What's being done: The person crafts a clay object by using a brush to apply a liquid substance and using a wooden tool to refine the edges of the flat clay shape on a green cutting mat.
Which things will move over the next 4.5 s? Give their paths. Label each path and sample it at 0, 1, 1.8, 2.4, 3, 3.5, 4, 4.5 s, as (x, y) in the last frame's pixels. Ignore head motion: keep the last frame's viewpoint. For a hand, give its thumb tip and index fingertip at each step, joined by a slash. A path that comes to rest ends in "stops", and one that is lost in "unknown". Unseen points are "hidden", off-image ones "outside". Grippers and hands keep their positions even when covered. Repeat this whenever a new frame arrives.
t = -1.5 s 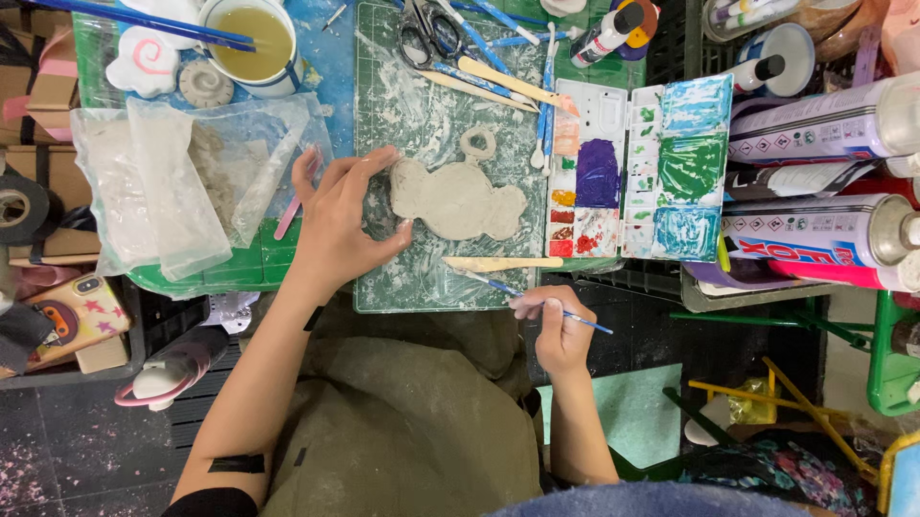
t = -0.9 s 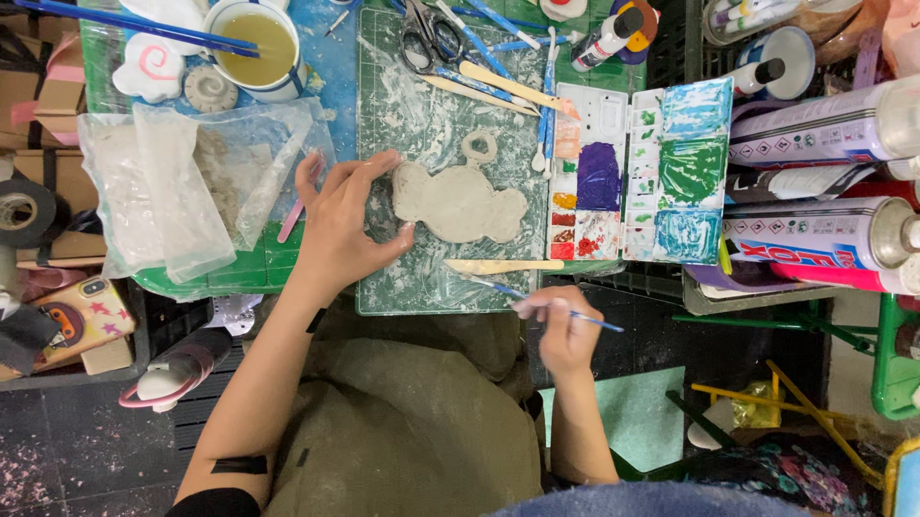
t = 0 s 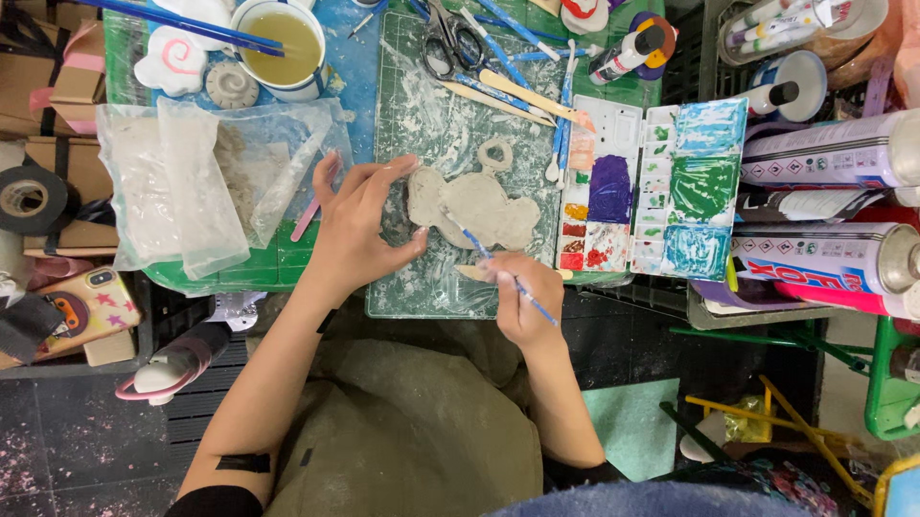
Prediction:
thin blue paintbrush: (499, 266) (525, 269) (517, 290) (519, 280) (500, 268) (500, 263) (508, 267) (514, 268)
right hand: (505, 266)/(491, 266) (527, 264)/(512, 263) (517, 282)/(504, 285) (522, 277)/(508, 276) (506, 265)/(489, 264) (505, 260)/(488, 257) (514, 265)/(494, 264) (519, 265)/(500, 267)

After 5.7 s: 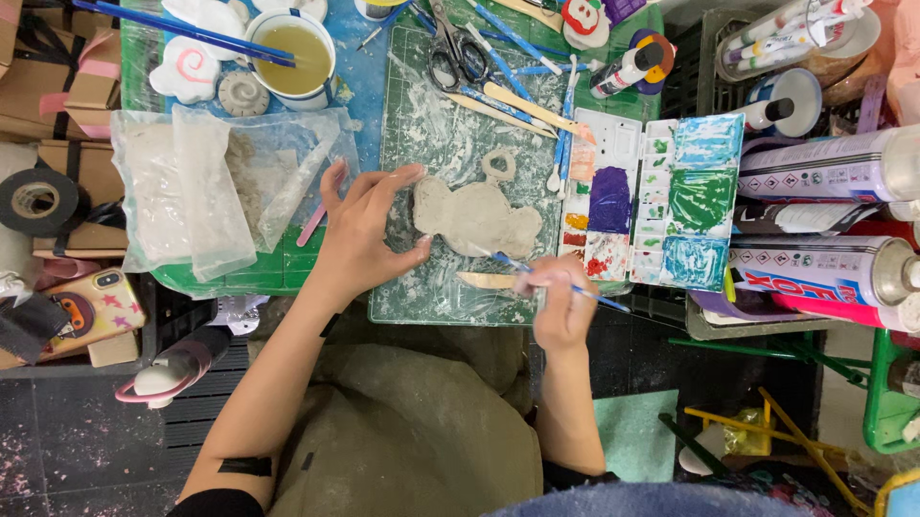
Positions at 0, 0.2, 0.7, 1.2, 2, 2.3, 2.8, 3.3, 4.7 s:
thin blue paintbrush: (549, 277) (547, 312) (533, 319) (548, 325) (557, 321) (574, 321) (525, 260) (528, 254) (581, 304)
right hand: (560, 272)/(536, 280) (558, 309)/(535, 308) (543, 320)/(524, 318) (564, 321)/(539, 325) (573, 320)/(546, 322) (586, 315)/(563, 320) (533, 265)/(515, 261) (537, 254)/(517, 253) (601, 303)/(569, 302)

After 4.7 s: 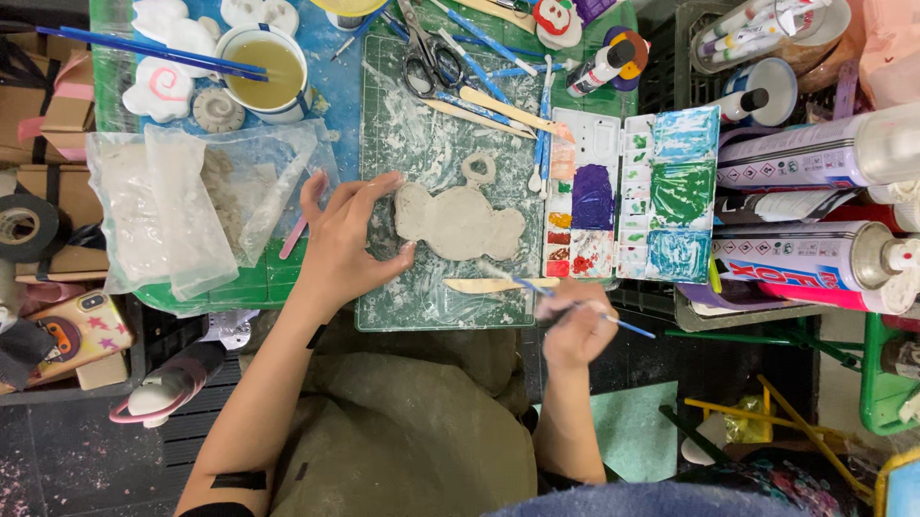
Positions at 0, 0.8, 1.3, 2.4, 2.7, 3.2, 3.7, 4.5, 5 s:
thin blue paintbrush: (568, 300) (566, 317) (553, 321) (549, 322) (562, 334) (510, 260) (457, 252) (460, 255) (449, 255)
right hand: (588, 298)/(557, 299) (586, 308)/(557, 318) (568, 313)/(539, 323) (575, 314)/(544, 322) (569, 325)/(548, 334) (523, 262)/(490, 253) (462, 254)/(445, 235) (458, 258)/(441, 240) (445, 260)/(430, 243)

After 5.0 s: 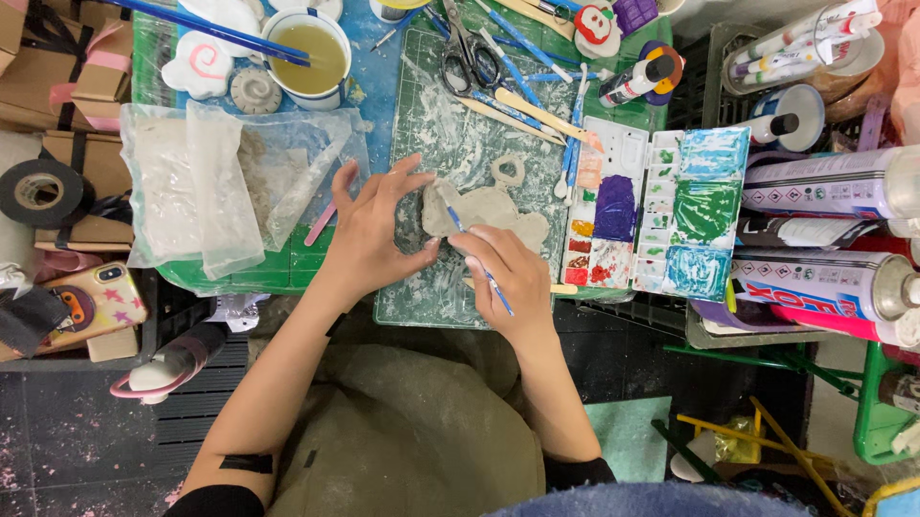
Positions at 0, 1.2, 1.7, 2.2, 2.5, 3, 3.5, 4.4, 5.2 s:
thin blue paintbrush: (476, 251) (492, 268) (472, 258) (505, 265) (500, 241) (500, 231) (503, 234) (518, 252) (513, 250)
right hand: (471, 257)/(459, 238) (497, 275)/(481, 255) (483, 277)/(469, 248) (508, 273)/(497, 250) (503, 243)/(487, 232) (506, 231)/(489, 234) (505, 231)/(489, 232) (523, 248)/(508, 251) (513, 251)/(503, 247)

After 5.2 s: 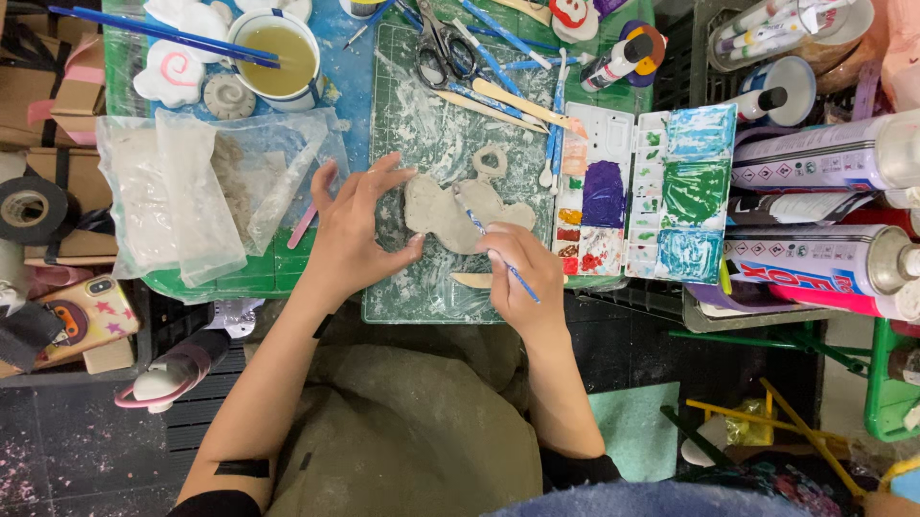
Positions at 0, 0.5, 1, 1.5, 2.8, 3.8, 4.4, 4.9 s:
thin blue paintbrush: (496, 244) (604, 294) (581, 322) (562, 337) (566, 282) (582, 315) (555, 324) (522, 312)
left hand: (418, 240)/(406, 172) (417, 239)/(401, 169) (417, 237)/(393, 155) (416, 237)/(390, 155) (417, 238)/(391, 155) (416, 237)/(390, 155) (418, 237)/(394, 157) (418, 238)/(397, 165)
right hand: (497, 245)/(486, 241) (622, 292)/(594, 287) (585, 314)/(569, 305) (577, 340)/(555, 326) (542, 296)/(549, 299) (566, 291)/(566, 291) (550, 311)/(546, 316) (514, 297)/(508, 308)

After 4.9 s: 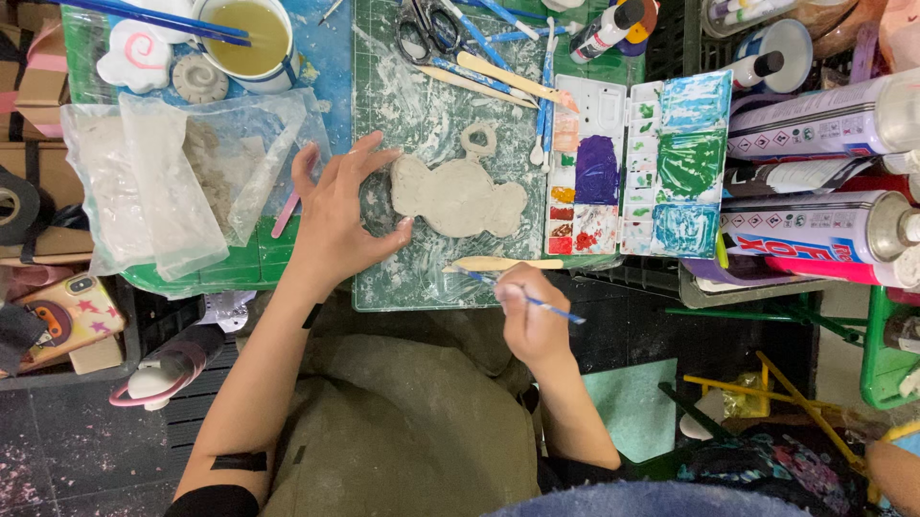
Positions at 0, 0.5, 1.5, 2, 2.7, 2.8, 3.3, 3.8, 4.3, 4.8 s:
thin blue paintbrush: (517, 294) (516, 290) (530, 298) (581, 303) (573, 272) (569, 254) (499, 219) (496, 212) (512, 223) (493, 225)
right hand: (508, 280)/(503, 291) (514, 276)/(505, 288) (529, 286)/(522, 296) (586, 285)/(568, 298) (600, 260)/(574, 264) (577, 243)/(557, 244) (502, 215)/(491, 215) (501, 212)/(491, 210) (514, 212)/(500, 215) (491, 218)/(482, 224)

